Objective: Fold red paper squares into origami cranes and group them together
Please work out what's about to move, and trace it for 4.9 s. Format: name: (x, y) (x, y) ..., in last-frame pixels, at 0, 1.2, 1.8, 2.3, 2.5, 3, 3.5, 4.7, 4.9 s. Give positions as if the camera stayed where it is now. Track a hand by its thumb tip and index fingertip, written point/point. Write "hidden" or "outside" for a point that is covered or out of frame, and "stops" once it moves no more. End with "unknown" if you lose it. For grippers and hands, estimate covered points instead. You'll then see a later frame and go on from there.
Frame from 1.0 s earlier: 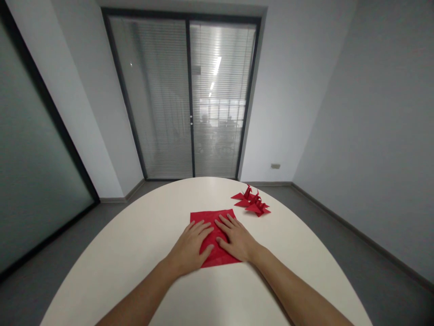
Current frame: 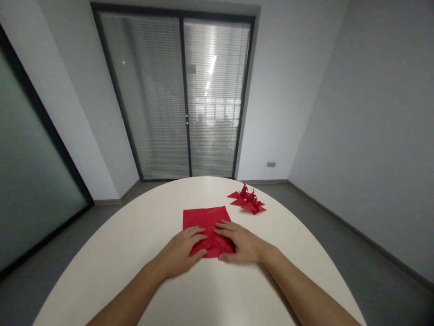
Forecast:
red origami paper sheet: (209, 232) (204, 231) (207, 224) (206, 225) (209, 228) (222, 234) (216, 236) (214, 230) (213, 227)
left hand: (205, 251)/(208, 238) (190, 261)/(198, 239) (191, 227)/(193, 228) (187, 224)/(185, 206) (203, 239)/(204, 222) (214, 242)/(221, 231) (209, 243)/(207, 227) (210, 240)/(211, 231) (210, 236)/(210, 231)
right hand: (221, 263)/(214, 230) (227, 234)/(225, 238) (229, 225)/(231, 224) (228, 223)/(227, 209) (229, 225)/(230, 207) (216, 240)/(213, 222) (217, 240)/(223, 218) (219, 245)/(218, 220) (218, 240)/(212, 230)

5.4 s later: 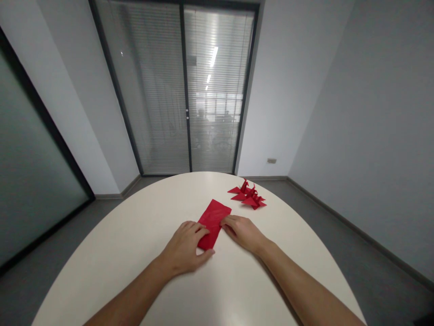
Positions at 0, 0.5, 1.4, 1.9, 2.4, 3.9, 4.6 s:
red origami paper sheet: (213, 224) (214, 221) (217, 232) (216, 230) (218, 226) (211, 232) (211, 231)
left hand: (212, 252)/(212, 235) (199, 235)/(209, 233) (200, 228)/(206, 219) (210, 246)/(214, 233) (210, 246)/(212, 226) (206, 237)/(213, 223) (202, 237)/(208, 220)
right hand: (224, 225)/(221, 229) (225, 229)/(218, 225) (225, 220)/(227, 209) (229, 222)/(228, 207) (224, 217)/(231, 201) (215, 234)/(209, 231) (218, 237)/(214, 221)

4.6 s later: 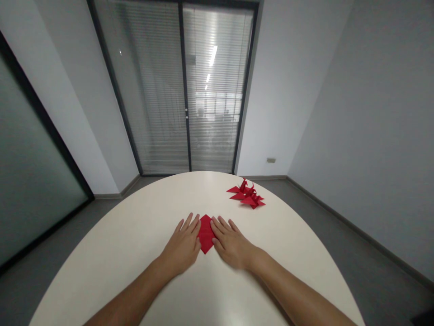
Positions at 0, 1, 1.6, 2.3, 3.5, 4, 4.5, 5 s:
red origami paper sheet: (206, 234) (209, 237) (209, 238) (211, 242) (209, 236) (205, 232) (199, 226) (198, 222)
left hand: (197, 239)/(203, 222) (203, 248)/(207, 232) (204, 260)/(208, 234) (196, 236)/(201, 237) (193, 228)/(196, 221) (193, 228)/(197, 210) (198, 241)/(201, 232) (195, 234)/(198, 234)
right hand: (213, 240)/(210, 222) (216, 234)/(216, 218) (211, 256)/(203, 230) (216, 231)/(209, 226) (221, 221)/(217, 210) (207, 268)/(201, 230) (212, 248)/(208, 233) (215, 229)/(211, 218)

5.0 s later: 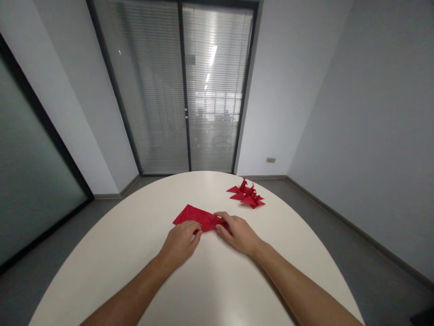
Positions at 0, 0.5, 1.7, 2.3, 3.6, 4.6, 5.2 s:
red origami paper sheet: (201, 220) (203, 222) (198, 220) (209, 221) (211, 225) (209, 226) (207, 224)
left hand: (199, 231)/(202, 231) (200, 234)/(210, 226) (201, 231)/(205, 230) (198, 222)/(201, 223) (199, 227)/(202, 221) (198, 233)/(202, 222) (203, 234)/(204, 224)
right hand: (219, 227)/(215, 216) (222, 224)/(214, 214) (216, 226)/(213, 227) (223, 210)/(220, 214) (220, 223)/(215, 215) (214, 243)/(210, 236) (222, 226)/(216, 207)

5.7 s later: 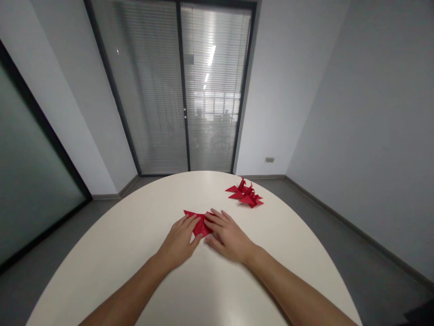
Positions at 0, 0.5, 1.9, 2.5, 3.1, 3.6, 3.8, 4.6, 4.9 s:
red origami paper sheet: (203, 224) (203, 223) (203, 232) (206, 229) (208, 232) (210, 235) (209, 235) (209, 231) (208, 229)
left hand: (202, 233)/(203, 219) (199, 237)/(202, 220) (201, 236)/(206, 233) (199, 242)/(208, 231) (203, 245)/(214, 235) (201, 240)/(208, 241) (203, 242)/(209, 240) (201, 238)/(206, 235) (203, 239)/(207, 235)
right hand: (208, 239)/(202, 223) (203, 255)/(201, 226) (213, 242)/(205, 226) (217, 234)/(210, 220) (214, 237)/(208, 229) (215, 244)/(206, 224) (216, 244)/(207, 222) (220, 238)/(209, 231) (218, 234)/(209, 233)

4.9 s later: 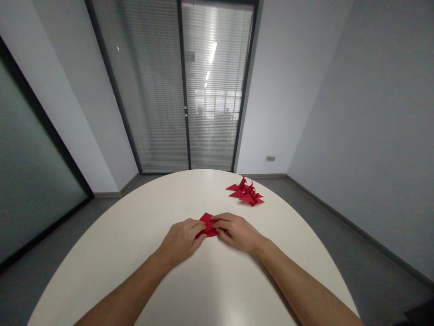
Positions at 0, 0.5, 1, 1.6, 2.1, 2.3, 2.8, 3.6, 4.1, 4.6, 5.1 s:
left hand: (203, 235)/(208, 231) (198, 225)/(203, 223) (194, 213)/(197, 210) (189, 219)/(193, 212) (198, 230)/(205, 217) (200, 231)/(208, 220) (197, 236)/(211, 227) (205, 245)/(212, 226) (201, 231)/(205, 214) (203, 234)/(204, 221) (202, 238)/(207, 225)
right hand: (219, 231)/(209, 229) (217, 223)/(211, 208) (215, 222)/(217, 195) (221, 230)/(203, 216) (214, 236)/(202, 223) (215, 236)/(206, 217) (220, 232)/(207, 221) (216, 240)/(209, 218) (215, 245)/(210, 218) (216, 248)/(210, 220) (218, 246)/(213, 216)

